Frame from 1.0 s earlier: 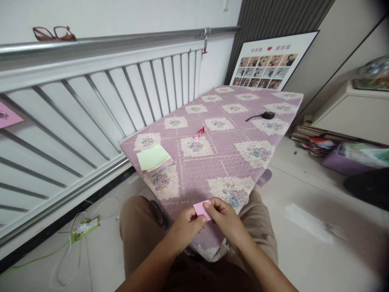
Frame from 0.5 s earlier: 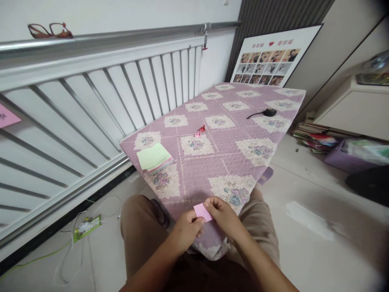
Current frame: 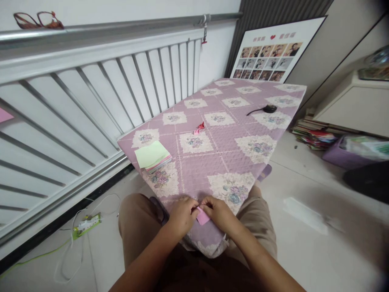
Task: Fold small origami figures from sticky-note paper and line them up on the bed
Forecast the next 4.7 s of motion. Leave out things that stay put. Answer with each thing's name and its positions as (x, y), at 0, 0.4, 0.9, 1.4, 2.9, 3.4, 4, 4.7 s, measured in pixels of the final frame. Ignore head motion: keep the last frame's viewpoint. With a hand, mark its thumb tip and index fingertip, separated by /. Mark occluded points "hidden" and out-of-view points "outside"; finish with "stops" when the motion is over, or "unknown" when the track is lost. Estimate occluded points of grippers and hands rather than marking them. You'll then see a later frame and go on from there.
left hand: (196, 209)/(198, 209) (198, 209)/(198, 208) (197, 210)/(197, 211) (197, 213)/(196, 214) (196, 214)/(196, 214) (201, 214)/(199, 208) (201, 214)/(200, 214) (199, 222)/(199, 224)
right hand: (202, 205)/(202, 209) (208, 208)/(207, 206) (208, 211)/(211, 213) (210, 214)/(209, 216) (210, 217)/(208, 218) (210, 214)/(210, 199) (209, 215)/(208, 214) (209, 220)/(204, 218)

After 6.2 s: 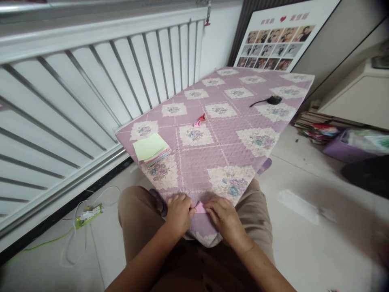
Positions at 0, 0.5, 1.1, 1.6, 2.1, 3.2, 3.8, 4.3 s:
pink origami paper: (200, 208) (197, 209) (194, 201) (198, 201) (200, 205) (201, 203) (202, 209) (202, 205)
left hand: (193, 208)/(192, 209) (194, 213)/(194, 209) (194, 202)/(197, 201) (195, 198)/(201, 196) (197, 201)/(204, 201) (202, 207)/(203, 211) (197, 204)/(199, 208) (196, 201)/(199, 203)
right hand: (207, 208)/(204, 207) (203, 208)/(199, 208) (200, 202)/(199, 201) (202, 203)/(200, 203) (203, 212)/(199, 212) (204, 196)/(205, 203) (202, 200)/(203, 205) (207, 203)/(204, 203)

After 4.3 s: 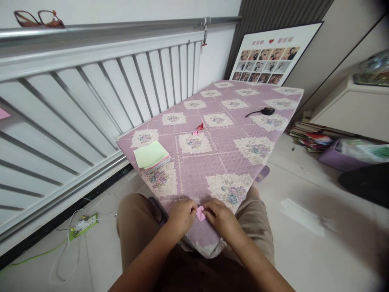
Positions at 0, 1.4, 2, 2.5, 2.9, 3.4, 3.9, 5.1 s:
left hand: (195, 209)/(197, 211) (196, 220)/(198, 216) (194, 225)/(200, 216) (197, 214)/(195, 211) (197, 214)/(197, 214) (197, 220)/(197, 223) (195, 225)/(195, 229) (197, 226)/(200, 220)
right hand: (206, 211)/(203, 211) (208, 220)/(200, 214) (204, 209)/(206, 215) (205, 212)/(204, 207) (204, 213)/(204, 217) (203, 220)/(199, 219) (203, 222)/(205, 224) (207, 219)/(203, 217)

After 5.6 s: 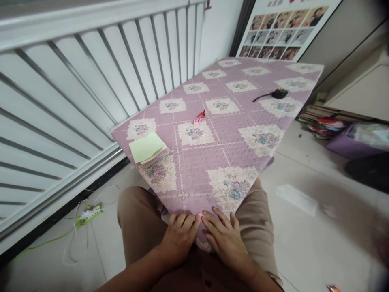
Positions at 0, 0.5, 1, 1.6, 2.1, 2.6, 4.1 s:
pink origami paper: (201, 216) (204, 218) (207, 220) (206, 215) (206, 207) (206, 208) (200, 207)
left hand: (194, 230)/(200, 215) (194, 222)/(197, 224) (202, 220)/(203, 221) (198, 211)/(200, 215) (193, 205)/(194, 206) (194, 207)/(198, 207) (194, 209)/(198, 207)
right hand: (209, 228)/(201, 215) (212, 222)/(208, 220) (212, 219)/(207, 215) (209, 214)/(210, 220) (215, 209)/(215, 208) (215, 208)/(213, 209) (206, 207)/(204, 207)

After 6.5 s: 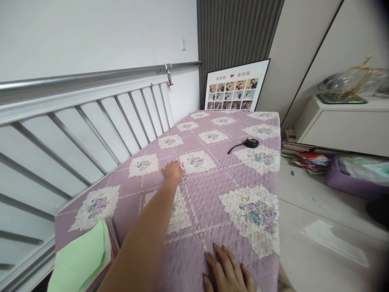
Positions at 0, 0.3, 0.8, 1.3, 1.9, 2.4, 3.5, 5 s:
light green paper sheet: (80, 260) (80, 260) (80, 260) (80, 260) (80, 260) (83, 252) outside outside
left hand: (178, 166)/(179, 167) (179, 168)/(179, 168) (182, 232)/(188, 229) outside (89, 271)/(88, 270) (84, 264)/(86, 265) outside outside

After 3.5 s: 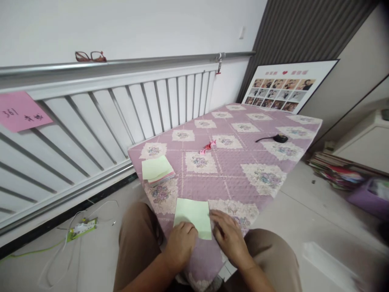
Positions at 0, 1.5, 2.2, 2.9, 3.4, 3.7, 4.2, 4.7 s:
light green paper sheet: (193, 217) (198, 231) (197, 228) stops
left hand: (194, 234)/(195, 237) (178, 241)/(183, 240) (179, 231)/(182, 230) (182, 244)/(188, 232) (180, 238)/(186, 228) (182, 237)/(186, 228) (176, 235)/(186, 229) (178, 235)/(186, 232)
right hand: (218, 227)/(209, 217) (215, 242)/(211, 240) (209, 228)/(216, 236) (197, 249)/(197, 224) (202, 240)/(200, 231) stops

